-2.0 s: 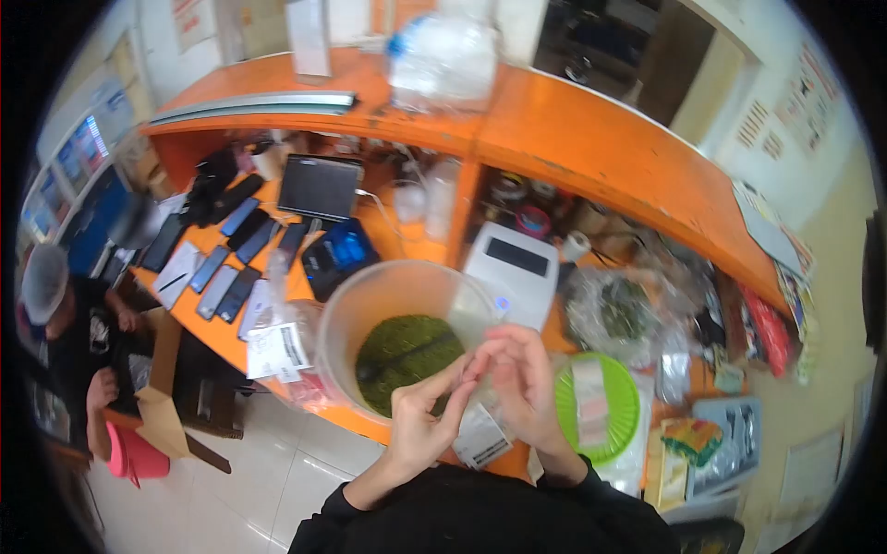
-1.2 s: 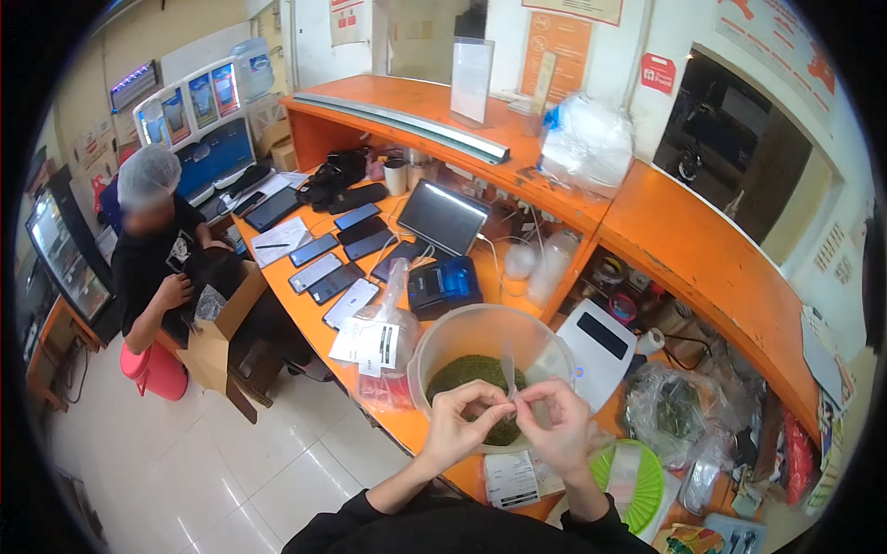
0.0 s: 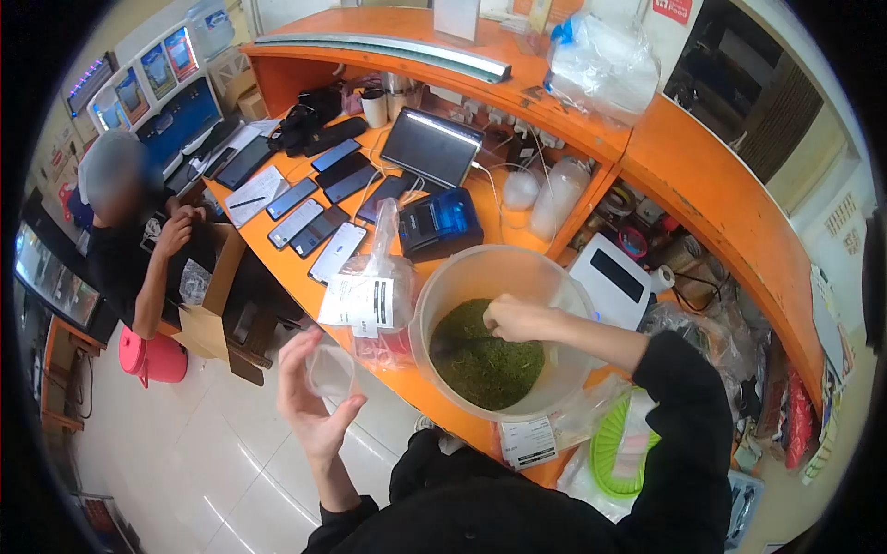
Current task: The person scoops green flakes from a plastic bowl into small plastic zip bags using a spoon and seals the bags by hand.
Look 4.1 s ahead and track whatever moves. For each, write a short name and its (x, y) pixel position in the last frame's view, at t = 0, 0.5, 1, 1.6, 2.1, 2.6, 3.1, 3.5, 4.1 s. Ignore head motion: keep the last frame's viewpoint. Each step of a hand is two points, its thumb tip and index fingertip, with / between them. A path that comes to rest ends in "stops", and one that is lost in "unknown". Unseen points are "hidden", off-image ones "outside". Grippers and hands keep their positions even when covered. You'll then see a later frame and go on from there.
black plastic spoon: (464, 342) (476, 344) (472, 356) (481, 367) (504, 369) (506, 361) (515, 368) (510, 341) (542, 300)
small clear zip bag: (331, 374) (307, 368) (314, 361) (309, 366) (301, 378) (301, 388) (304, 390) (336, 373) (496, 313)
left hand: (369, 397)/(314, 341) (330, 382)/(288, 345) (335, 375)/(290, 338) (330, 377)/(285, 344) (330, 391)/(279, 356) (327, 404)/(273, 363) (333, 411)/(280, 361) (369, 393)/(317, 339) (520, 328)/(512, 285)
right hand: (496, 335)/(497, 330) (514, 338)/(500, 329) (496, 360)/(500, 356) (511, 363)/(513, 368) (527, 351)/(516, 353) (530, 349)/(518, 350) (536, 358)/(521, 358) (544, 331)/(531, 330) (586, 302)/(578, 289)

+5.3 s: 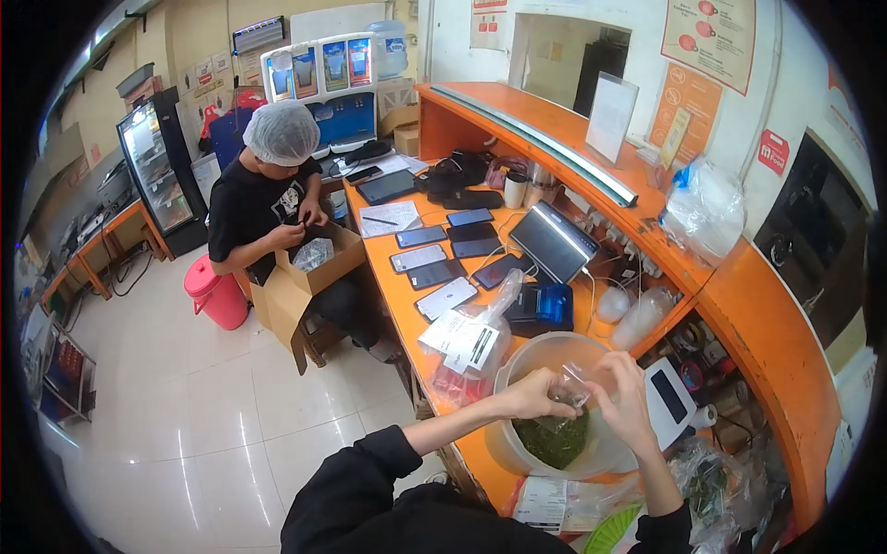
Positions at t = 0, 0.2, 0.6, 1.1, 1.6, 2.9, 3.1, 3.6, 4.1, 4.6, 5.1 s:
small clear zip bag: (568, 391) (563, 401) (565, 405) (572, 406) (608, 443) hidden hidden hidden hidden hidden hidden
small clear zip bag: hidden hidden hidden hidden hidden hidden outside outside (643, 494) (595, 398) (590, 404)
left hand: (571, 417)/(585, 394) (576, 412)/(588, 402) (572, 388)/(577, 386) (576, 392)/(580, 390) (607, 426)/(612, 427) (573, 400)/(589, 373) (578, 406)/(593, 381) (576, 417)/(591, 394) (607, 517)/(633, 502) (588, 425)/(587, 422) (591, 438)/(589, 434)
right hand: (591, 386)/(599, 381) (591, 394)/(594, 393) (590, 399)/(593, 395) (592, 398)/(592, 395) (621, 445)/(628, 437) outside outside outside (671, 484)/(663, 487) (624, 431)/(625, 423) (600, 436)/(602, 425)

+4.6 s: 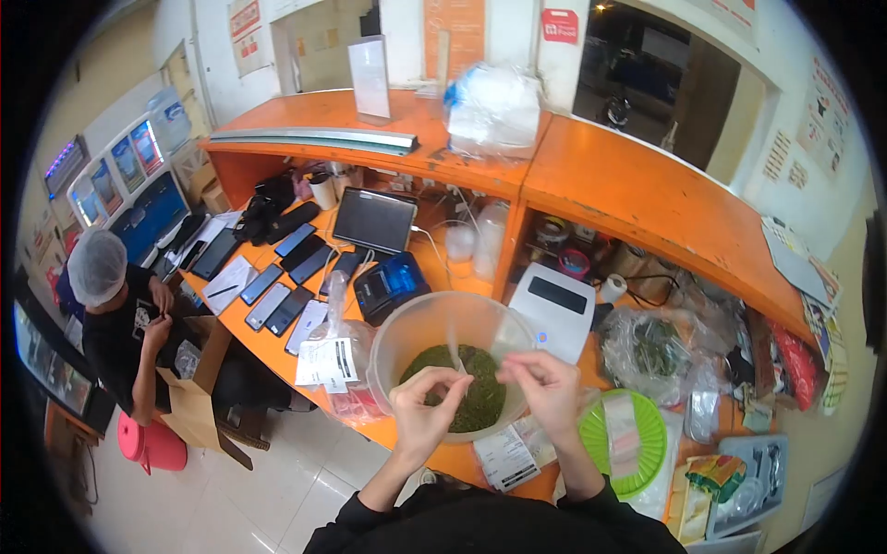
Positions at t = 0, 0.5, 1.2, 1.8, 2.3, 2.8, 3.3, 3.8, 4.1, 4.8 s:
black plastic spoon: hidden hidden hidden (433, 397) (442, 388) (463, 410) (459, 399) (464, 399) (463, 353) (468, 321)
small clear zip bag: (455, 355) (453, 363) (453, 356) (337, 390) (328, 417) (327, 413) (296, 416) (303, 405) (379, 380) (433, 330)
left hand: (465, 383)/(462, 381) (477, 392)/(473, 389) (467, 388)/(461, 352) (351, 414)/(331, 362) (307, 425)/(312, 392) (302, 421)/(309, 385) (261, 424)/(287, 387) (282, 422)/(289, 381) (399, 397)/(372, 344) (451, 337)/(445, 303)
right hand: (506, 368)/(503, 359) (482, 387)/(477, 376) (468, 377)/(468, 348) (450, 377)/(445, 374) (461, 372)/(449, 368) (476, 396)/(463, 399) (472, 382)/(457, 385) (475, 383)/(461, 384) (485, 344)/(467, 342) (515, 322)/(490, 311)

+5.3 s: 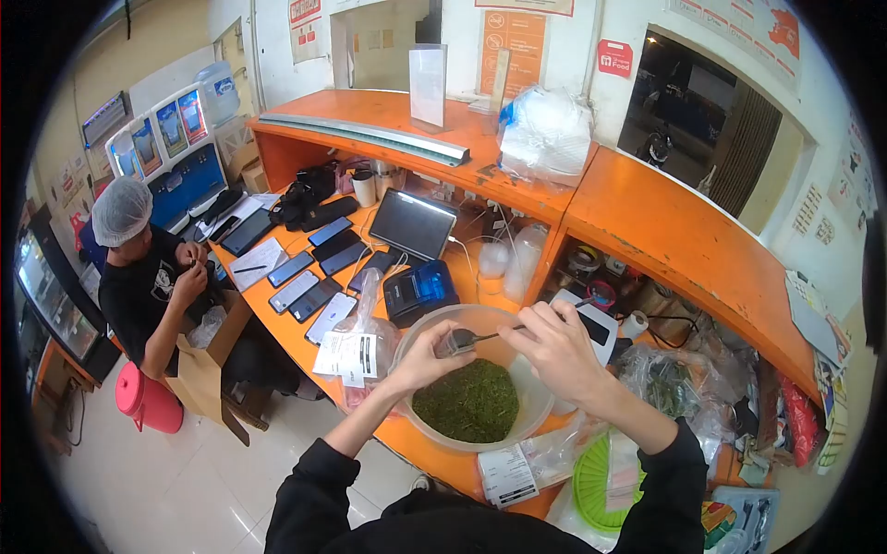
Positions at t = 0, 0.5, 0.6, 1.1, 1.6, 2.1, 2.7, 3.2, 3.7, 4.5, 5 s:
black plastic spoon: (485, 337) (513, 307) (521, 313) (472, 387) stops
small clear zip bag: (453, 345) (451, 352) (452, 352) (460, 356) (468, 380) (468, 382) (473, 388) (574, 365) hidden hidden hidden
small clear zip bag: hidden hidden hidden hidden hidden hidden hidden hidden hidden (624, 497) (562, 417)
left hand: (473, 360)/(475, 332) (466, 368)/(472, 350) (465, 368)/(472, 355) (472, 363)/(474, 333) (471, 359)/(476, 351) (466, 367)/(470, 361) (466, 373)/(471, 368) (472, 383)/(470, 357) (463, 375)/(468, 353) (455, 370)/(464, 340) (561, 445)/(565, 411)
right hand: (528, 347)/(508, 330) (561, 318)/(540, 303) (563, 319)/(542, 307) (490, 346)/(485, 345) (491, 362)/(490, 358) (485, 370)/(483, 365) (487, 373)/(487, 367) (609, 362)/(605, 357) (639, 477)/(642, 485) (639, 494)/(649, 496) (577, 397)/(584, 387)

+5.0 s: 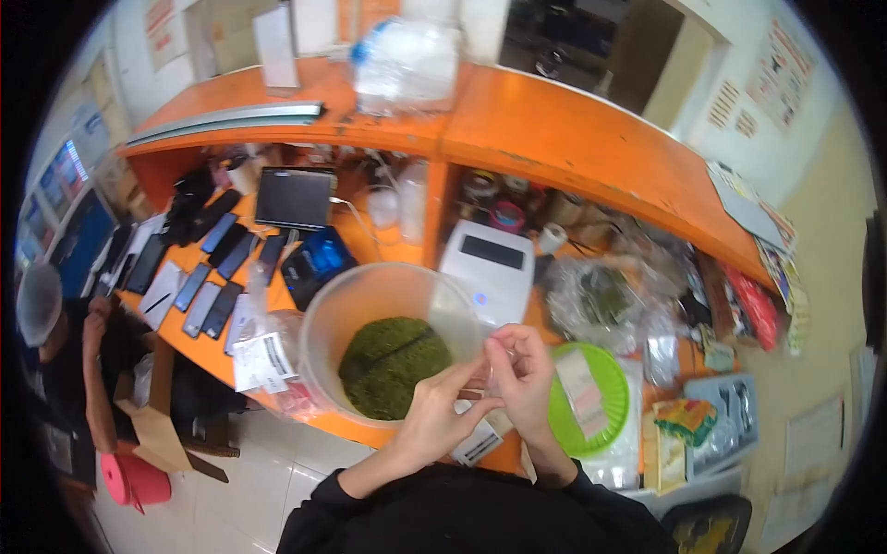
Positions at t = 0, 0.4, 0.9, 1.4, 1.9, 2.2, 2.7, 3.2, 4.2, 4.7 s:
black plastic spoon: (388, 355) hidden hidden hidden hidden (366, 355) (372, 385) (403, 379) (384, 319) (393, 294)
small clear zip bag: (491, 371) (413, 353) (376, 343) (380, 331) (373, 356) (257, 387) (226, 419) (214, 424) (289, 347) (356, 314)
left hand: (499, 403)/(492, 364) (419, 368)/(420, 339) (407, 369)/(401, 367) (392, 351)/(385, 351) (387, 374)/(369, 324) (283, 408)/(248, 356) (212, 442)/(231, 393) (200, 446)/(216, 401) (307, 362)/(283, 320) (371, 329)/(365, 292)
right hand: (502, 345)/(506, 331) (441, 349)/(425, 339) (414, 371)/(407, 356) (410, 347)/(396, 327) (379, 354)/(371, 338) (380, 347)/(377, 339) (395, 384)/(393, 381) (408, 360)/(405, 368) (404, 301)/(392, 302) (424, 291)/(411, 281)

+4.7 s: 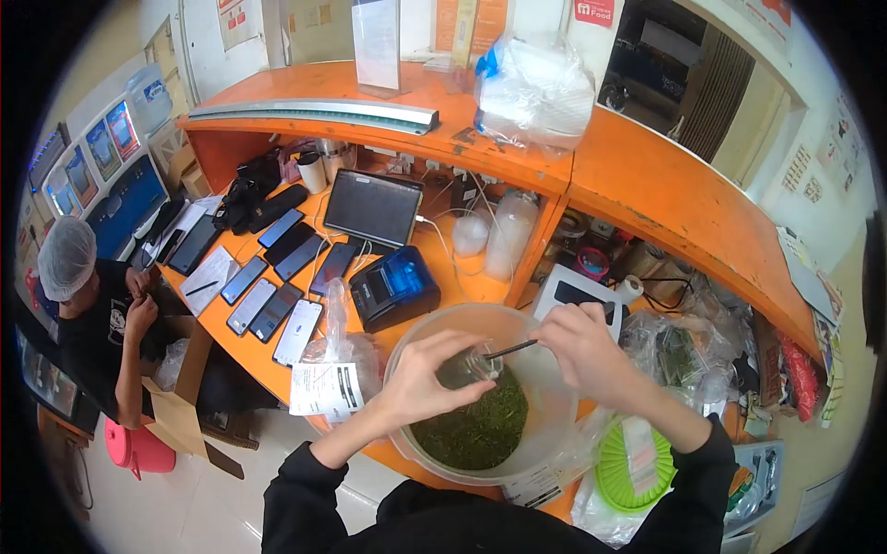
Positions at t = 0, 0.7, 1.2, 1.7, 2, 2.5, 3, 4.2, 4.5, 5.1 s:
black plastic spoon: (510, 349) (520, 327) (480, 410) stops
small clear zip bag: (471, 368) (441, 381) (460, 392) (470, 393) (472, 396) (482, 405) (505, 416) hidden hidden hidden
left hand: (487, 387)/(483, 344) (447, 388)/(457, 335) (472, 397)/(483, 389) (467, 381)/(474, 373) (466, 385)/(475, 377) (466, 388)/(473, 386) (499, 408)/(503, 398) (452, 402)/(471, 374) (459, 403)/(504, 370) (471, 414)/(510, 371)
right hand: (549, 353)/(538, 340) (592, 334)/(583, 321) (491, 375)/(481, 370) (492, 383)/(485, 375) (489, 385)/(483, 379) (506, 397)/(508, 393) (517, 409)/(514, 403) (701, 373)/(704, 367) (638, 485)/(658, 470) (702, 453)/(702, 456)

